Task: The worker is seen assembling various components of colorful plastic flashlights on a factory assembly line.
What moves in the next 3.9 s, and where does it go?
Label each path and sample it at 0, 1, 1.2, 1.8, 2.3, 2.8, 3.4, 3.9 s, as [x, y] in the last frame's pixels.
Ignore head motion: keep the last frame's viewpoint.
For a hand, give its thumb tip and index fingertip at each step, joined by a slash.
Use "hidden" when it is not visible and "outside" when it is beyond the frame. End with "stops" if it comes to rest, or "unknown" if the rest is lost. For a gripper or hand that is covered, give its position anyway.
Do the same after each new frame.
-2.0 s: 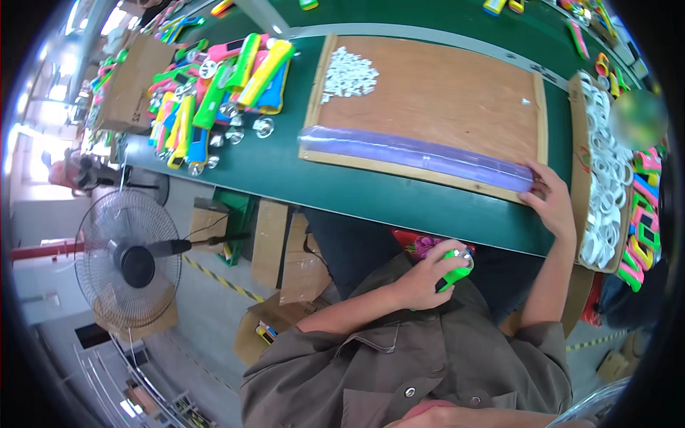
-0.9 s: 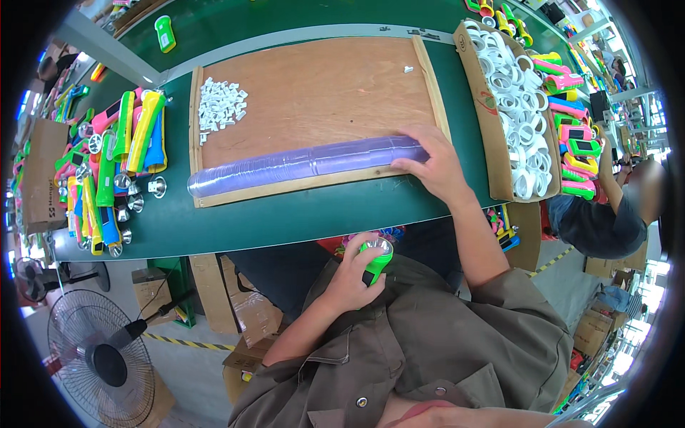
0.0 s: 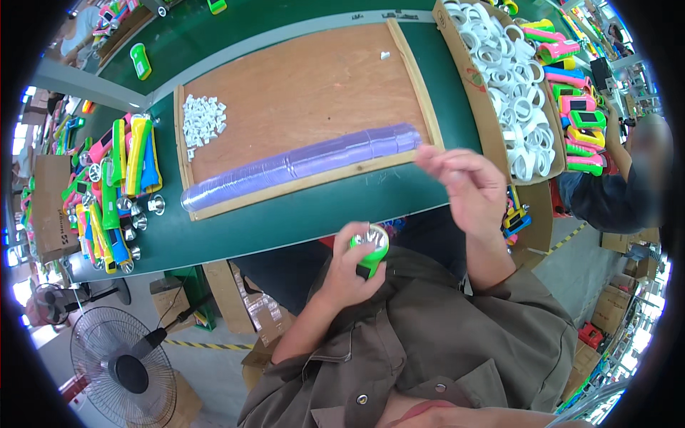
green and yellow flashlight: [369, 250] [363, 238] [374, 217] [362, 225] [371, 201] [362, 217] [409, 164] [400, 155]
white plastic bezel ring: hidden hidden hidden hidden hidden hidden [435, 149] [409, 153]
clear round lens: [425, 156] [400, 157] [383, 192] [364, 201] [371, 180] [363, 200] [420, 145] hidden
left hand: [378, 262]/[370, 240] [378, 248]/[363, 229] [389, 225]/[376, 207] [390, 229]/[358, 209] [382, 209]/[361, 187] [382, 221]/[356, 212] [425, 186]/[424, 165] [423, 160]/[391, 121]
right hand: [450, 166]/[442, 151] [426, 162]/[405, 155] [415, 198]/[394, 183] [378, 229]/[375, 212] [513, 83]/[509, 62] [533, 66]/[536, 69] [414, 179]/[417, 112] [394, 169]/[375, 102]

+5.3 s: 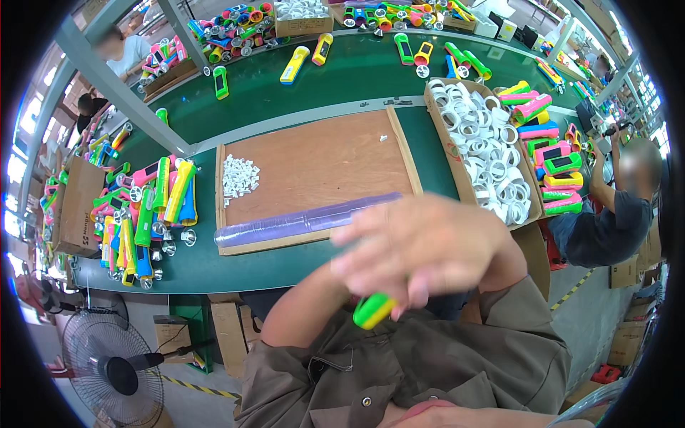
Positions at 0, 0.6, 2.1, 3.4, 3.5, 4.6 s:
green and yellow flashlight: [382, 300] [372, 192] [359, 200] [364, 209] [366, 209] [362, 214]
white plastic bezel ring: hidden [390, 170] [361, 194] [367, 203] [370, 204] [364, 211]
clear round lens: hidden hidden [362, 192] [368, 203] [371, 204] [366, 209]
left hand: [417, 279]/[429, 254] [386, 195]/[365, 166] [389, 207]/[361, 170] [388, 232]/[387, 186] [391, 225]/[390, 183] [388, 215]/[377, 183]
right hand: [403, 295]/[359, 280] [373, 134]/[355, 136] [345, 228]/[339, 166] [361, 202]/[338, 197] [361, 201]/[339, 193] [366, 211]/[338, 179]

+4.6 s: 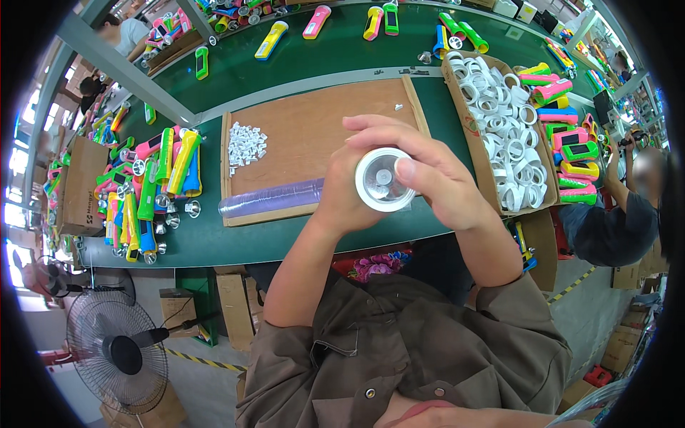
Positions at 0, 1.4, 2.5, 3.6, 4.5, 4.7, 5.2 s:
green and yellow flashlight: [382, 184] [379, 182] [386, 168] [302, 292] hidden hidden hidden
white plastic bezel ring: [386, 180] [382, 178] [390, 163] [298, 285] hidden hidden hidden
clear round lens: [386, 179] [382, 176] [390, 163] [310, 271] hidden hidden hidden
silver reflector cup: [425, 58] [425, 58] [425, 58] [425, 58] [425, 58] [425, 58] [401, 57]
left hand: [408, 187]/[399, 152] [406, 191]/[398, 154] [406, 161]/[383, 141] [328, 285]/[306, 284] [276, 405]/[268, 408] [248, 364]/[240, 364] [306, 238]/[299, 235]
right hand: [389, 180]/[358, 143] [377, 178]/[352, 160] [361, 196]/[369, 139] [296, 297]/[281, 285] [335, 309]/[331, 308] [351, 303]/[345, 298] [376, 55]/[385, 40]

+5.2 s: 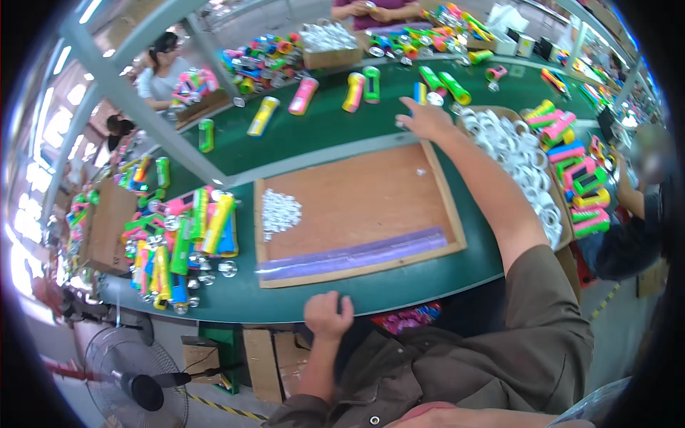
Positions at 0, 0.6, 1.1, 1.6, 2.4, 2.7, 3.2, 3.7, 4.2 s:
blue and yellow flashlight: [420, 94] [363, 133] [393, 189] [433, 258] [424, 283] [422, 294] [427, 291] [432, 294] [418, 298]
silver reflector cup: [424, 128] [417, 158] [437, 189] [433, 227] [425, 271] [423, 284] [429, 280] [435, 281] [420, 285]
left hand: [342, 297]/[336, 295] [346, 237]/[331, 195] [418, 198]/[383, 167] [449, 256]/[434, 215] [436, 293]/[416, 269] [438, 309]/[413, 277] [435, 307]/[420, 272] [439, 311]/[427, 278] [424, 310]/[413, 284]
right hand: [401, 121]/[408, 104] [396, 147]/[387, 140] [425, 183]/[417, 160] [434, 237]/[387, 200] [436, 284]/[437, 265] [433, 299]/[437, 282] [440, 293]/[442, 267] [441, 293]/[448, 274] [455, 248]/[462, 216]

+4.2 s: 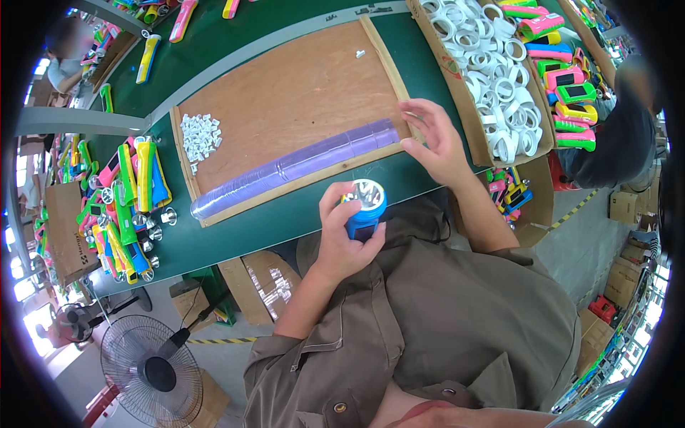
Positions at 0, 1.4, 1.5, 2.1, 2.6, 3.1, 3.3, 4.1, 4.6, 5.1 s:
blue and yellow flashlight: [364, 216] [365, 220] [365, 219] [365, 220] [366, 219] [368, 193] [369, 203] [366, 225] [364, 213] [374, 165]
white plastic bezel ring: hidden hidden hidden hidden hidden hidden hidden hidden [519, 92] [374, 134]
clear round lens: hidden [407, 129] [406, 131] [396, 121] [411, 122] [370, 167] [369, 176] [366, 204] [363, 186] [375, 124]
silver reflector cup: [366, 196] [370, 200] [370, 199] [370, 199] [370, 200] [371, 170] [369, 178] [366, 205] [363, 187] hidden
left hand: [376, 223]/[354, 202] [378, 233]/[359, 203] [378, 233]/[359, 203] [379, 233]/[360, 204] [379, 232]/[359, 204] [387, 202]/[357, 174] [390, 216]/[360, 180] [382, 237]/[357, 200] [385, 222]/[348, 180] [391, 174]/[363, 157]
right hand: [406, 147]/[411, 107] [428, 114]/[412, 109] [428, 114]/[412, 111] [411, 122]/[391, 110] [425, 120]/[400, 116] [388, 189]/[374, 166] [383, 201]/[375, 183] [478, 132]/[475, 115] [512, 104]/[514, 97] [375, 177]/[353, 122]

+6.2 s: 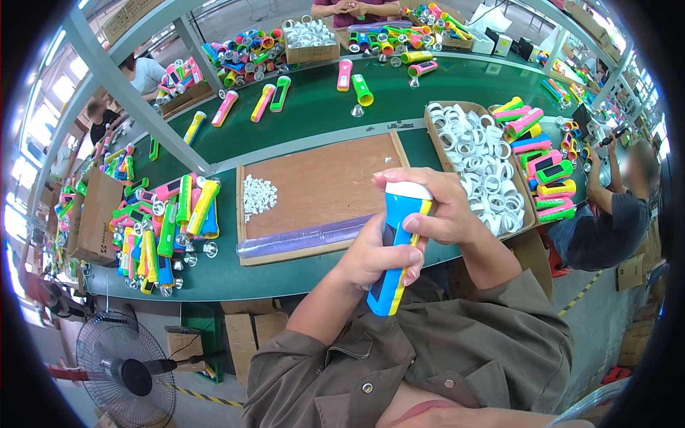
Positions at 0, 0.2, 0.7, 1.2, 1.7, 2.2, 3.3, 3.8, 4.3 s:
blue and yellow flashlight: [398, 250] [397, 241] [384, 257] [390, 225] [377, 203] [377, 205] [371, 206] stops
white plastic bezel ring: [409, 190] [407, 183] [389, 204] [398, 178] [389, 183] [382, 198] [374, 199] [377, 194] [377, 194]
clear round lens: hidden hidden hidden [400, 174] [391, 181] [381, 198] [375, 198] stops
silver reflector cup: hidden hidden hidden [400, 176] [391, 182] [381, 198] [375, 199] stops
left hand: [418, 253]/[420, 227] [418, 244]/[418, 219] [389, 269]/[406, 235] [406, 218]/[400, 196] [399, 213]/[381, 168] [399, 210]/[389, 176] [395, 195]/[384, 176] [396, 195]/[385, 176] [403, 199]/[386, 176]
right hand: [404, 223]/[388, 177] [401, 214]/[388, 169] [391, 245]/[370, 191] [381, 194]/[361, 176] [379, 209]/[352, 166] [376, 240]/[350, 177] [399, 161]/[346, 185] [401, 164]/[345, 174] [377, 195]/[352, 180]

